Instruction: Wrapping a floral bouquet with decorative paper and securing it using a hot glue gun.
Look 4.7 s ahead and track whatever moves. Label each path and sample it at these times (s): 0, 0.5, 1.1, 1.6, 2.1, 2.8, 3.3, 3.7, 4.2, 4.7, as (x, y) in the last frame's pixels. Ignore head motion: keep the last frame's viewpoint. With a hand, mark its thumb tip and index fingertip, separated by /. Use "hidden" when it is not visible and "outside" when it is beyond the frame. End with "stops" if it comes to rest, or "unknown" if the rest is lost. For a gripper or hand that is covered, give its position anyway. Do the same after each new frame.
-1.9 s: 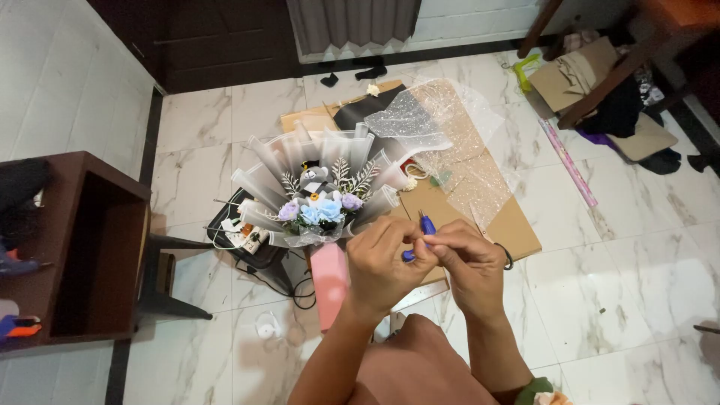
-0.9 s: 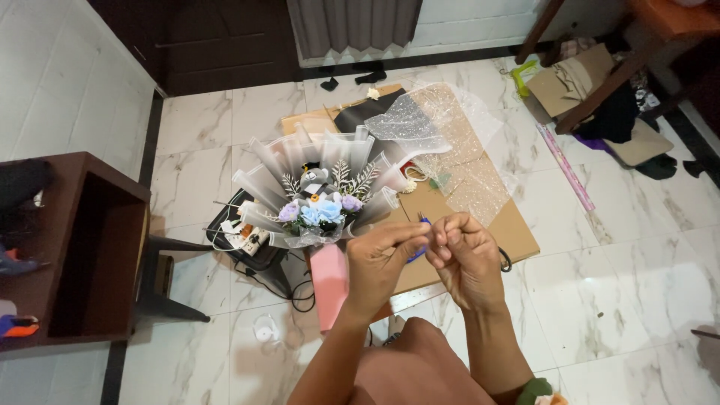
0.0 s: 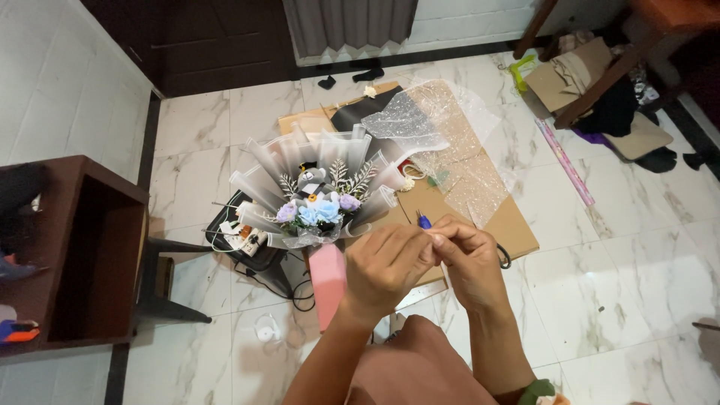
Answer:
left hand: (432, 244)/(424, 237) (392, 226)/(373, 233) (409, 232)/(404, 222) (398, 229)/(400, 221) (392, 226)/(391, 227) (396, 240)/(393, 233) (404, 231)/(396, 230) (400, 228)/(391, 225) (410, 231)/(401, 227) (385, 224)/(385, 225)
right hand: (436, 238)/(429, 239) (431, 239)/(436, 234) (456, 216)/(413, 228) (462, 213)/(409, 227) (452, 224)/(404, 230) (463, 220)/(414, 232) (454, 235)/(413, 233) (461, 226)/(410, 233) (458, 227)/(410, 230) (481, 219)/(427, 226)

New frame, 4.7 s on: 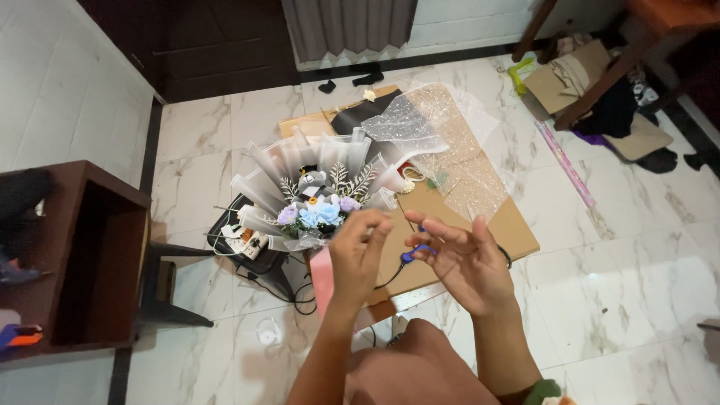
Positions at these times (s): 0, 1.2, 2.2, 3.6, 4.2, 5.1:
left hand: (387, 223)/(387, 223) (370, 224)/(369, 225) (420, 245)/(413, 241) (368, 224)/(384, 231) (324, 265)/(323, 263) (322, 261)/(321, 260)
right hand: (482, 218)/(429, 225) (476, 229)/(424, 233) (431, 237)/(396, 220) (398, 227)/(392, 225) (362, 264)/(360, 259) (341, 282)/(351, 267)

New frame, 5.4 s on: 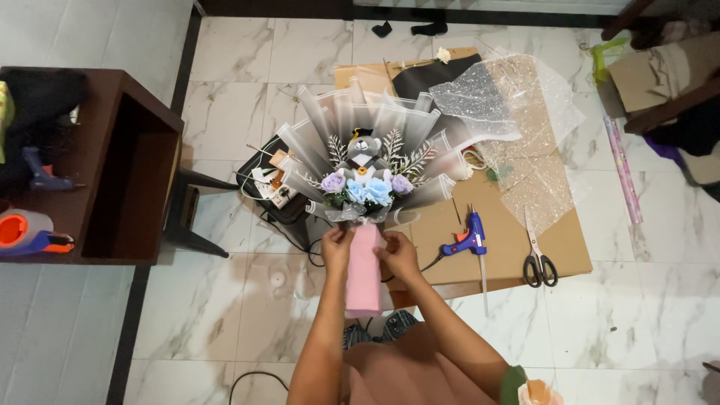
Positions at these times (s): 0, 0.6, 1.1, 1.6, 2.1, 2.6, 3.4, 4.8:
teddy bear flower bouquet: (366, 183) (369, 188) (371, 192) (371, 190) (370, 192) (368, 185) (368, 182) (391, 167)
left hand: (354, 228)/(339, 229) (376, 237)/(351, 229) (380, 244)/(351, 229) (372, 247)/(323, 226) (374, 250)/(341, 224) (367, 248)/(347, 225) (365, 248)/(343, 232) (353, 217)/(349, 216)
right hand: (375, 249)/(385, 233) (415, 253)/(421, 241) (403, 230)/(407, 212) (410, 237)/(412, 226) (414, 226)/(423, 217) (396, 219)/(401, 209) (392, 210)/(405, 201) (472, 135)/(482, 115)

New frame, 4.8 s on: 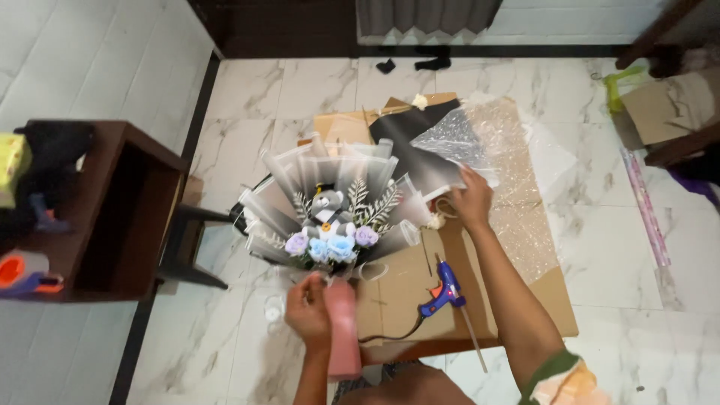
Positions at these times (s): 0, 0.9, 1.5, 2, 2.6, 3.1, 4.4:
white glitter mesh sheet: (495, 163) (514, 225) (515, 225) (510, 217) (513, 201) (545, 195) (545, 195)
translucent black-to-white wrapping sheet: (421, 144) (433, 151) (439, 148) (436, 155) (367, 154) (349, 387) (339, 353)
left hand: (315, 278)/(313, 276) (452, 198)/(453, 196) (450, 197)/(453, 195) (443, 163)/(435, 165) (372, 151)/(368, 144) (342, 392)/(350, 367) (310, 346)/(307, 338)
right hand: (452, 186)/(461, 166) (487, 258)/(490, 255) (488, 258)/(488, 259) (476, 258)/(477, 256) (477, 252)/(477, 246) (441, 381)/(464, 257) (390, 322)/(395, 322)

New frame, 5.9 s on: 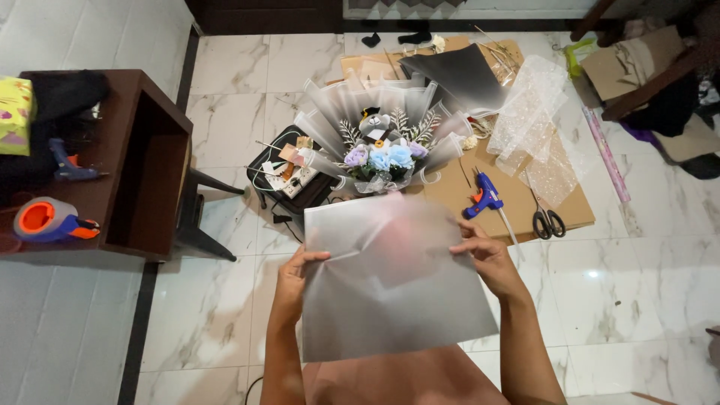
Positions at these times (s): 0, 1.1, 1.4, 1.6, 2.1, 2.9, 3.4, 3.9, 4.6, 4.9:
translucent black-to-white wrapping sheet: (394, 276) (383, 237) (388, 254) (387, 266) (382, 260) (409, 249) (398, 256) stops
left hand: (325, 266)/(328, 253) (337, 257)/(333, 228) (341, 274)/(342, 246) (343, 262)/(342, 250) (365, 240)/(356, 227) (361, 242)/(356, 237) (365, 245)/(361, 239) (372, 235)/(377, 243) (380, 232)/(378, 228) (377, 237)/(379, 227)
right hand: (458, 257)/(454, 247) (449, 221)/(449, 216) (441, 228)/(441, 231) (431, 244)/(442, 247) (392, 249)/(400, 246) (448, 238)/(449, 239) (434, 239)/(440, 229) (397, 244)/(397, 234) (407, 232)/(412, 224) (398, 229)/(401, 221)

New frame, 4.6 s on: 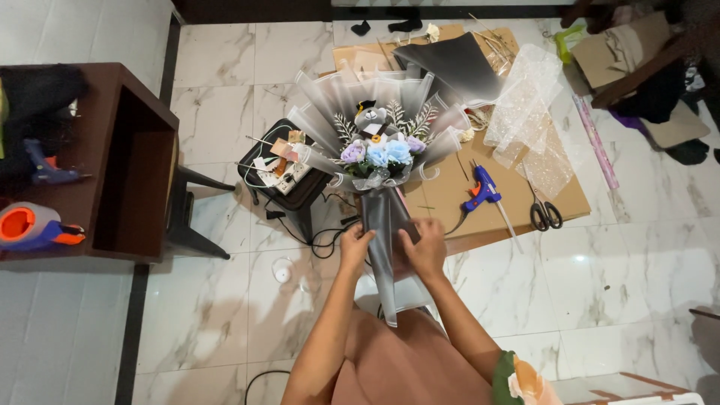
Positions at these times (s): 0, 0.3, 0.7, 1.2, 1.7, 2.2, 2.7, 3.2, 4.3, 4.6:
translucent black-to-white wrapping sheet: (393, 253) (390, 257) (370, 256) (343, 246) (364, 238) (389, 267) (382, 253) (385, 258) (394, 254) (395, 252)
left hand: (373, 232)/(371, 227) (371, 237)/(373, 227) (357, 227)/(357, 225) (332, 227)/(327, 234) (377, 258)/(363, 227) (367, 221)/(368, 215) (367, 208)/(367, 203) (371, 209)/(371, 204) (370, 209)/(366, 205) (370, 206)/(364, 205)
right hand: (401, 231)/(406, 224) (393, 229)/(395, 221) (372, 223)/(376, 209) (365, 234)/(390, 216) (379, 223)/(377, 225) (387, 216)/(384, 218) (390, 214)/(390, 204) (398, 215)/(401, 208) (397, 204)/(399, 198) (397, 202)/(400, 198)

